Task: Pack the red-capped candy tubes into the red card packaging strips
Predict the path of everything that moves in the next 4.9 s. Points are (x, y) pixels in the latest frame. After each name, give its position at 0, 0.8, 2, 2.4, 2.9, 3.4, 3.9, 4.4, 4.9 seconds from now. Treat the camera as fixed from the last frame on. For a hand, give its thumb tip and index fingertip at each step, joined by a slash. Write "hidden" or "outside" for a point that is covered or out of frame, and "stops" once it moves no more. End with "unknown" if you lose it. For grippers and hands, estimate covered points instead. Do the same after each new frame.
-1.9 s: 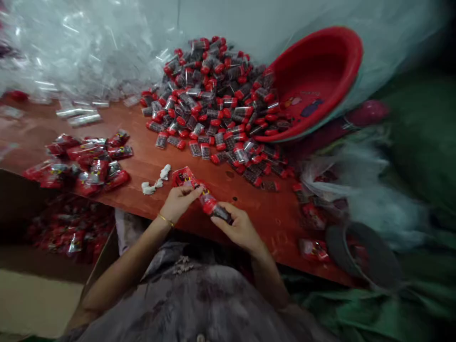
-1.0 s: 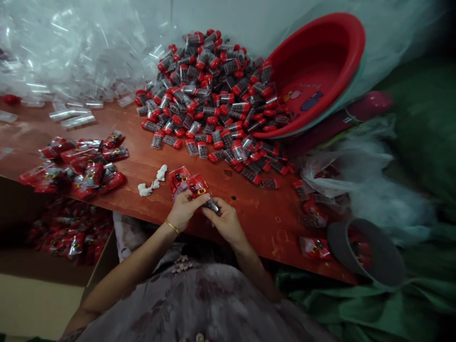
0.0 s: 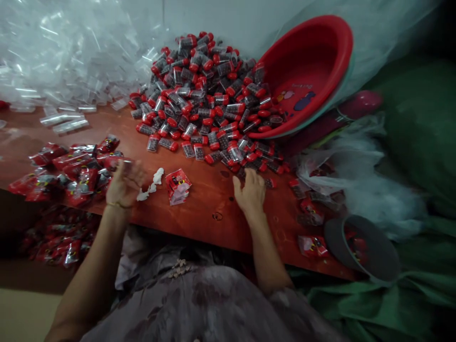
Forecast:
red printed packaging sleeve: (169, 180) (130, 166) stops
red printed packaging sleeve: (178, 182) (178, 183) (196, 188) (196, 187) (200, 192) (202, 199) (200, 191) (198, 189) (177, 184)
red-capped candy tube: (242, 175) (226, 189) (232, 188) (233, 201) (221, 214) (219, 212) (214, 203) (210, 200) hidden
left hand: (121, 158)/(136, 165) (182, 187)/(180, 178) (197, 190)/(190, 194) (196, 186)/(192, 191) (197, 189)/(196, 194) (204, 195)/(198, 197) (211, 199)/(204, 197) (211, 198)/(210, 202) (194, 191)/(192, 193)
right hand: (233, 179)/(239, 172) (221, 196)/(225, 184) (209, 190)/(207, 184) (229, 206)/(229, 199) (225, 214)/(224, 215) (219, 213)/(218, 212) (213, 205)/(212, 205) (210, 201)/(209, 202) (192, 192)/(191, 191)

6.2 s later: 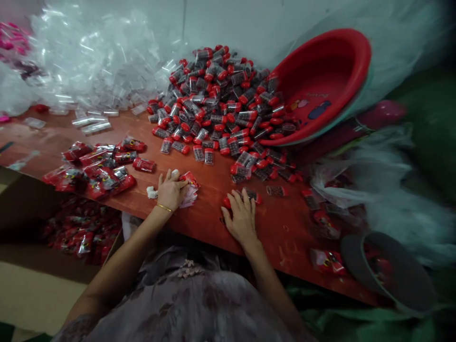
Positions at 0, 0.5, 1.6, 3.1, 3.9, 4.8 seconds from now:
red printed packaging sleeve: (189, 184) (198, 186) (201, 194) (205, 201) (207, 191) (196, 186)
red-capped candy tube: (231, 200) (236, 200) (234, 206) (223, 220) (222, 208) (207, 202)
left hand: (188, 186)/(189, 183) (201, 194)/(197, 180) (202, 191)/(200, 196) (205, 197)/(203, 200) (214, 201)/(212, 203) (204, 191)/(205, 194)
right hand: (225, 207)/(228, 195) (206, 191)/(199, 195) (230, 208)/(233, 205) (219, 222)/(218, 219) (219, 209)/(218, 207) (210, 204)/(212, 203)

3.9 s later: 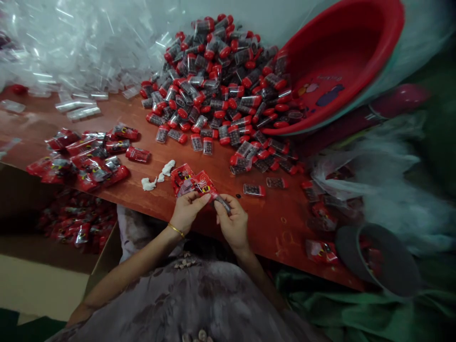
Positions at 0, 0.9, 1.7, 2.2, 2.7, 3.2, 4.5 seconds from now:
red printed packaging sleeve: (204, 184) (194, 179) (193, 178) (189, 179) (192, 182) (185, 180) (29, 152)
red-capped candy tube: (220, 201) (205, 195) (201, 195) (198, 195) (201, 196) hidden hidden
left hand: (212, 195)/(209, 196) (201, 184)/(202, 187) (204, 186)/(207, 188) (200, 184)/(204, 188) (202, 186)/(206, 194) (195, 192)/(197, 201) (149, 186)/(145, 182)
right hand: (217, 202)/(216, 200) (208, 198)/(210, 196) (204, 194)/(206, 193) (201, 196)/(204, 194) (200, 201)/(204, 192) (189, 202)/(188, 194) (245, 191)/(251, 182)

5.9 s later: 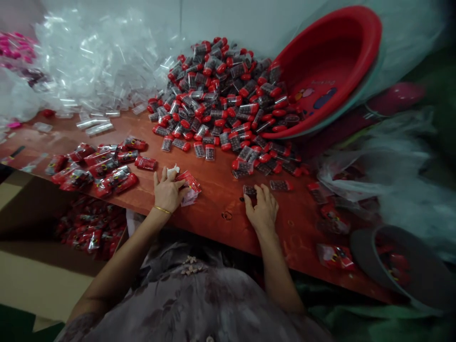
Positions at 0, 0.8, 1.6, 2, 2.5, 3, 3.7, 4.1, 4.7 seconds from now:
red-capped candy tube: (251, 191) (253, 191) (253, 191) (253, 191) (255, 193) (252, 196) (243, 204) (227, 215) (226, 203)
red printed packaging sleeve: (190, 183) (188, 180) (203, 169) (202, 176) (209, 188) (213, 195) (207, 191) (212, 198) (211, 188)
left hand: (189, 189)/(187, 183) (189, 182)/(190, 178) (191, 181)/(187, 170) (200, 180)/(199, 182) (212, 184)/(206, 188) (218, 189)/(212, 195) (209, 186)/(207, 192) (213, 191)/(211, 194) (219, 193)/(216, 197)
right hand: (246, 195)/(253, 185) (191, 185)/(194, 184) (206, 171)/(207, 183) (205, 181)/(206, 192) (250, 192)/(252, 187) (252, 200)/(260, 195) (249, 209)/(248, 205) (237, 217)/(233, 213) (228, 209)/(226, 204)

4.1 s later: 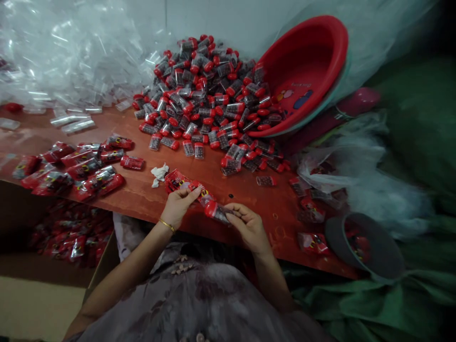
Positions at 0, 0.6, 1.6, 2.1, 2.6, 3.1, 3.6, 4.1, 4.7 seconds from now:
red-capped candy tube: (217, 212) (215, 200) (210, 196) (204, 196) hidden hidden hidden hidden hidden
red printed packaging sleeve: (202, 196) (201, 186) (202, 180) (193, 188) (154, 175) (117, 163) stops
stack of red packaging sleeves: (177, 182) (177, 182) (177, 182) (177, 182) (177, 182) (176, 182) (186, 172) (195, 177) (193, 182)
left hand: (203, 189)/(201, 192) (209, 191)/(206, 195) (208, 189)/(211, 195) (205, 189)/(206, 189) (124, 168)/(141, 169) (177, 192)/(172, 194) (186, 188)/(176, 184) (193, 190)/(184, 186) (162, 173)/(156, 173)
right hand: (226, 214)/(223, 210) (218, 206)/(216, 201) (213, 201)/(210, 200) (204, 202)/(206, 199) (202, 191)/(203, 189) (169, 150)/(173, 141) (148, 134)/(148, 128) (189, 152)/(182, 145) (213, 165)/(204, 155)

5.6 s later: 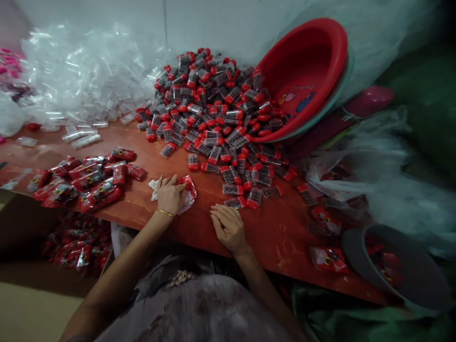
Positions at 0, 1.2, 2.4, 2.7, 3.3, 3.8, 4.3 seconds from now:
red printed packaging sleeve: (187, 187) (206, 208) (211, 216) (212, 215) (211, 213) stops
left hand: (184, 188)/(187, 188) (210, 210)/(202, 212) (214, 217)/(209, 217) (216, 218)/(210, 216) (214, 216)/(208, 214) stops
right hand: (215, 216)/(208, 215) (269, 201)/(269, 198) (274, 209)/(275, 202) (265, 213)/(267, 203) (296, 213)/(293, 211) (329, 223)/(331, 220) (263, 203)/(251, 189)

